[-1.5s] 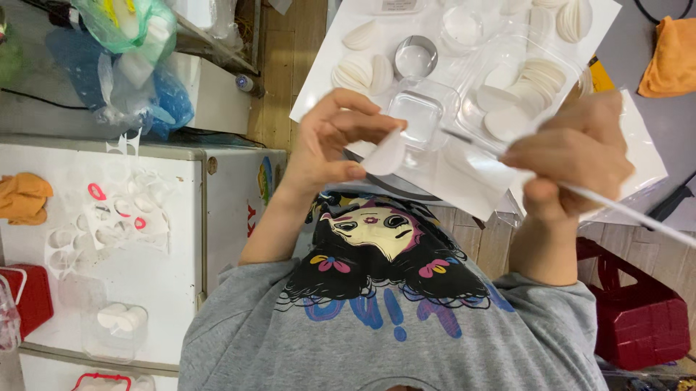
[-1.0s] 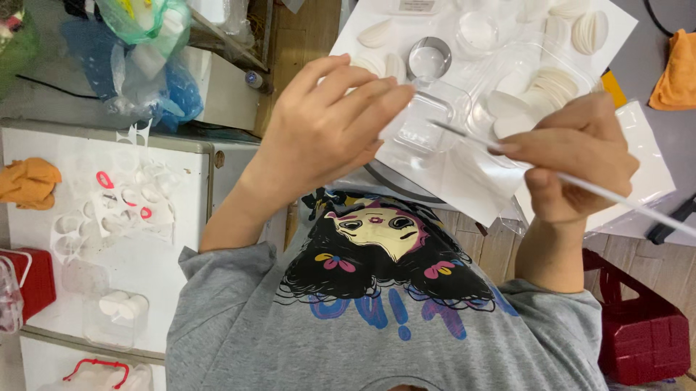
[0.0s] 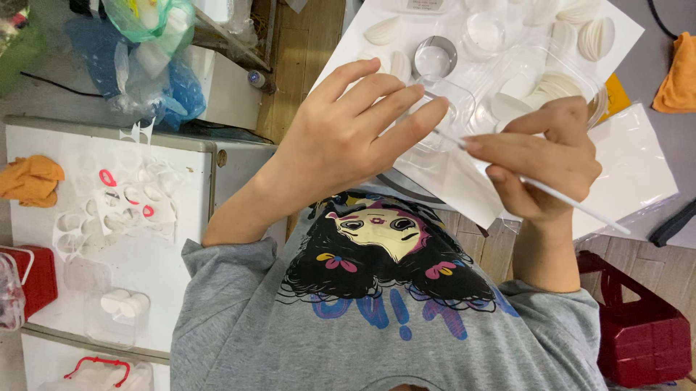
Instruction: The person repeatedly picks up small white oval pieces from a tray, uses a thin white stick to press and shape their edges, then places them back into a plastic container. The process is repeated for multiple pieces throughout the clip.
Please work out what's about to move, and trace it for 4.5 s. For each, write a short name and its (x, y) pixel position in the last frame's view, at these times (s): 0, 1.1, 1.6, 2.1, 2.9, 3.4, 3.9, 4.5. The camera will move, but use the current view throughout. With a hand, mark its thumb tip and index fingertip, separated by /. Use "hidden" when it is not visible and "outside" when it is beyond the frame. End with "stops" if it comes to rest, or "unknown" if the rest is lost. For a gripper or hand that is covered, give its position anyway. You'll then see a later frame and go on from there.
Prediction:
thin white paintbrush: (524, 177) (552, 181) (556, 184) (562, 174) (538, 134) (537, 135) (528, 134) (542, 141)
folded white paper round: hidden (504, 187) (500, 193) (505, 181) (472, 122) (472, 123) (473, 119) (470, 139)
left hand: (398, 123)/(430, 102) (413, 9)/outside outside unknown
right hand: (484, 160)/(475, 139) (508, 200)/(512, 194) (505, 200)/(512, 194) (508, 186)/(518, 183) (479, 136)/(493, 133) (476, 134)/(491, 134) (471, 133)/(486, 131) (480, 147)/(496, 144)

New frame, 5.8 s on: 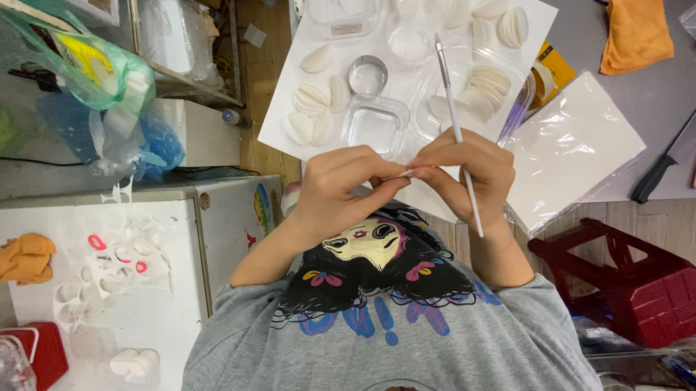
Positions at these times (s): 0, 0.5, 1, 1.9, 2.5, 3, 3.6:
thin white paintbrush: (458, 136) (479, 180) outside (537, 185) (535, 170) (571, 105) (554, 128)
folded white paper round: (402, 174) (440, 195) outside (489, 161) (447, 175) stops
folded white paper round: (442, 108) (442, 108) (442, 108) (442, 108) (442, 108) (516, 110) (499, 136)
left hand: (401, 181)/(401, 169) (409, 199)/(404, 189) (393, 191)/(391, 174) (390, 183)/(389, 173) (360, 172)/(356, 164) (414, 148)/(413, 138) (445, 87)/(447, 80)
right hand: (414, 167)/(423, 159) (438, 210)/(449, 184) outside (500, 162)/(506, 155) (497, 163)/(486, 139) (516, 106)/(528, 101) (507, 136)/(523, 125)

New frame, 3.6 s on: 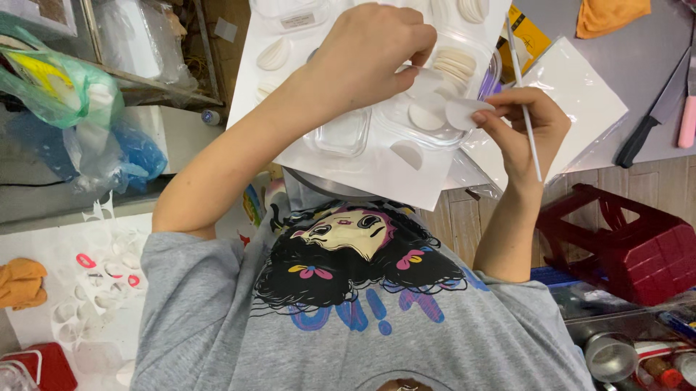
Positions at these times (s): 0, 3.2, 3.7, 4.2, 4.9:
thin white paintbrush: (523, 100) (508, 88) (501, 90) (446, 97) (437, 114)
folded white paper round: (467, 113) (451, 104) (443, 106) (388, 105) (389, 127)
left hand: (409, 68)/(409, 60) (304, 4)/outside outside (364, 108)/(361, 91) (371, 112)/(369, 86)
right hand: (477, 113)/(493, 101) (470, 97)/(479, 89) (462, 98)/(472, 86) (405, 112)/(414, 88) (407, 144)/(416, 120)

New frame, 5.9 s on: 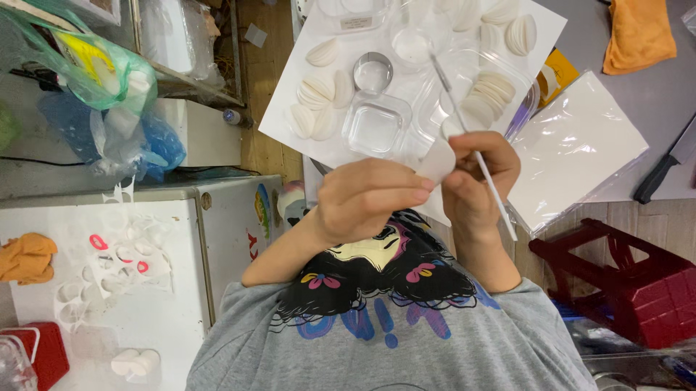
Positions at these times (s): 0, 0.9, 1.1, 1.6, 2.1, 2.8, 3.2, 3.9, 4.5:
thin white paintbrush: (472, 147) (457, 175) (453, 177) (445, 131) (481, 95) (500, 166) (506, 185) (494, 154) (537, 167)
folded white paper round: (422, 176) (422, 176) (422, 176) (422, 176) (422, 176) (422, 176) (422, 176) (443, 167) (468, 187)
folded white paper round: (436, 162) (411, 188) (407, 184) (300, 153) (320, 150) (372, 170) (361, 167) (348, 171) (395, 217)
left hand: (411, 194)/(419, 191) (394, 218)/(395, 176) (384, 214)/(398, 174) (275, 171)/(293, 152) (290, 162)/(308, 158) (337, 173)/(357, 172) (328, 173)/(349, 165) (317, 180)/(337, 170) (360, 219)/(383, 205)
right hand: (456, 176)/(457, 152) (396, 202)/(411, 198) (388, 195)/(405, 194) (397, 140)/(402, 128) (426, 108)/(424, 110) (477, 187)/(456, 157) (467, 193)/(461, 172) (440, 175)/(456, 164) (470, 192)/(492, 184)

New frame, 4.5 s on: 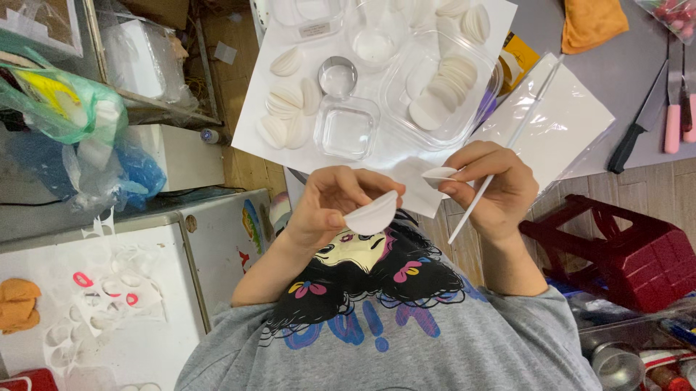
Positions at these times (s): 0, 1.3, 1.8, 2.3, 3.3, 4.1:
thin white paintbrush: (505, 150) (541, 210) (503, 150) (472, 147) (434, 103) (449, 174)
folded white paper round: (440, 176) (399, 187) (394, 167) (381, 151) (314, 180) (333, 183)
folded white paper round: (372, 214) (396, 181) (396, 164) (382, 151) (314, 180) (334, 183)
left hand: (337, 219)/(360, 203) (376, 213)/(379, 182) (383, 173)/(380, 160) (393, 158)/(385, 144) (304, 178)/(297, 165) (321, 172)/(322, 158)
right hand: (444, 181)/(465, 171) (406, 193)/(413, 188) (401, 165)/(414, 168) (398, 168)/(412, 148) (386, 120)/(397, 109) (419, 173)/(423, 163)

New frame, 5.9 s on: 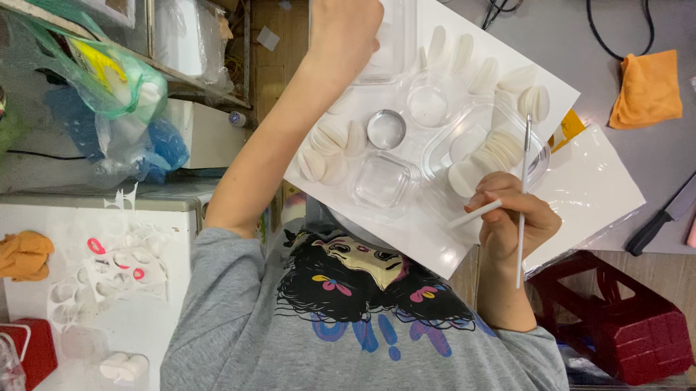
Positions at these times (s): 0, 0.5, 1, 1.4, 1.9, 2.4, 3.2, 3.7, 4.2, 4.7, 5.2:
thin white paintbrush: (523, 201) (499, 167) (486, 165) (491, 165) (492, 168) (491, 179) (487, 184) (488, 170) (454, 181) (448, 173) (480, 216)
folded white paper round: (475, 213) (439, 186) (423, 166) (428, 160) (431, 157) (430, 163) (418, 178) (418, 202) (399, 189) (347, 161) (375, 185)
folded white paper round: (475, 213) (439, 186) (423, 166) (428, 160) (431, 157) (430, 163) (418, 178) (418, 202) (399, 189) (347, 161) (375, 185)
left hand: (372, 40)/(362, 33) (391, 102)/(417, 81) (421, 151)/(418, 133) (416, 161)/(406, 162) (420, 171)/(414, 169) (431, 178)/(417, 174) (412, 179)/(398, 155) (418, 212)/(424, 195) (390, 197)/(387, 187) (341, 181)/(336, 164) (362, 180)/(367, 163)
right hand: (487, 211)/(488, 197) (454, 180)/(456, 173) (437, 165)/(444, 157) (440, 162)/(453, 156) (435, 160)/(452, 157) (433, 166)/(448, 163) (412, 183)/(429, 180) (421, 227)/(438, 200) (411, 197)/(413, 184) (411, 176)/(414, 164) (465, 213)/(456, 201)

